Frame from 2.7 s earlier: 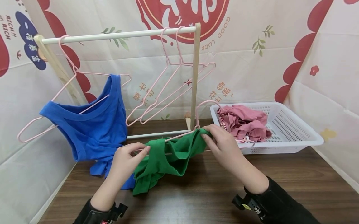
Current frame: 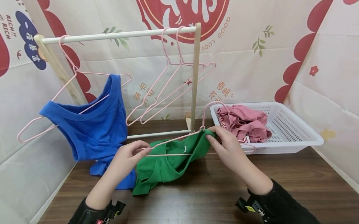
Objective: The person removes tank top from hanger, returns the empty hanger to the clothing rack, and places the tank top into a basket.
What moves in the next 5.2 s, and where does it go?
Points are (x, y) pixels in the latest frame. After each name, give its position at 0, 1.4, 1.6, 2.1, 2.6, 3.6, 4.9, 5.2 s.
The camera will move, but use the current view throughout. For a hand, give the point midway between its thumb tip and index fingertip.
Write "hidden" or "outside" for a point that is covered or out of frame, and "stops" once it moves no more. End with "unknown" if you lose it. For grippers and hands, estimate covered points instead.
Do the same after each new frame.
pink hanger: (203, 131) (173, 116) (170, 117) (160, 116) (155, 115) (141, 104) (72, 79) (89, 75)
left hand: (156, 148) (123, 141) (120, 143) (111, 145) (107, 146) (100, 144) (66, 144) (76, 139)
right hand: (212, 135) (216, 129) (216, 130) (217, 130) (220, 128) (217, 134) (214, 141) (209, 142)

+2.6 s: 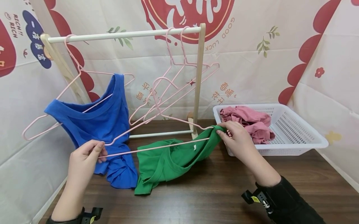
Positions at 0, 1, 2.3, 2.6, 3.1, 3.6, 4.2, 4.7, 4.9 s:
pink hanger: (158, 114) (145, 104) (78, 78) (94, 75) (125, 72) (138, 63) (153, 68) stops
left hand: (111, 145) (103, 143) (70, 142) (80, 137) (101, 126) (112, 115) (125, 111) (127, 112) (122, 112)
right hand: (224, 129) (220, 135) (217, 142) (212, 143) (207, 146) (204, 148) stops

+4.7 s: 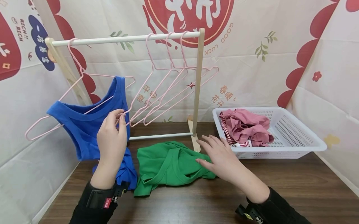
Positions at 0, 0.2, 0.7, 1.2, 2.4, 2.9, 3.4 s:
green tank top: (172, 166) (172, 166) (172, 166) (172, 166) (171, 164) (173, 160) (180, 155)
left hand: (128, 113) (122, 114) (140, 132) (154, 148) (163, 159) (163, 159) (163, 154)

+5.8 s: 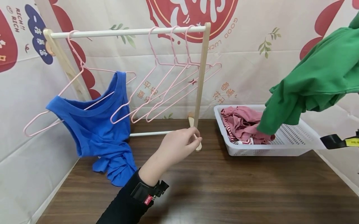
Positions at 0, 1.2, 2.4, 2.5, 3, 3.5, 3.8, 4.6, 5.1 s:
green tank top: hidden (274, 117) (255, 125) (254, 124) (261, 124) stops
left hand: (206, 139) (212, 140) (221, 143) (221, 143) (211, 138) (196, 130) (187, 126) (177, 124) (132, 110)

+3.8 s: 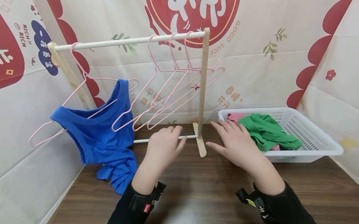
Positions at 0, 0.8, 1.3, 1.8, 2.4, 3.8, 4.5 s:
blue tank top: (107, 136) (107, 136) (107, 136) (107, 136) (107, 136) (110, 135) (114, 133)
pink hanger: (86, 78) (86, 78) (86, 78) (86, 78) (86, 78) (91, 78) (98, 70)
left hand: (189, 132) (178, 131) (130, 118) (94, 114) (72, 117) (70, 124) (79, 118)
right hand: (215, 133) (209, 137) (209, 137) (208, 139) (207, 140) (205, 143) (205, 143)

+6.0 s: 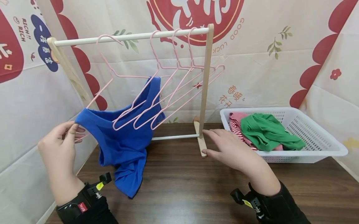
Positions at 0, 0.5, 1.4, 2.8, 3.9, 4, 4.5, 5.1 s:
blue tank top: (125, 136) (128, 140) (134, 147) (151, 159) (157, 165) (157, 164) (159, 164) (164, 161)
pink hanger: (113, 77) (121, 86) (138, 105) (173, 121) (188, 130) (189, 130) (188, 126) (187, 110)
left hand: (83, 122) (92, 126) (107, 135) (135, 138) (145, 144) (147, 145) (154, 146) (156, 141)
right hand: (209, 141) (211, 140) (211, 137) (209, 140) (221, 151) (222, 149) (227, 143) (232, 124)

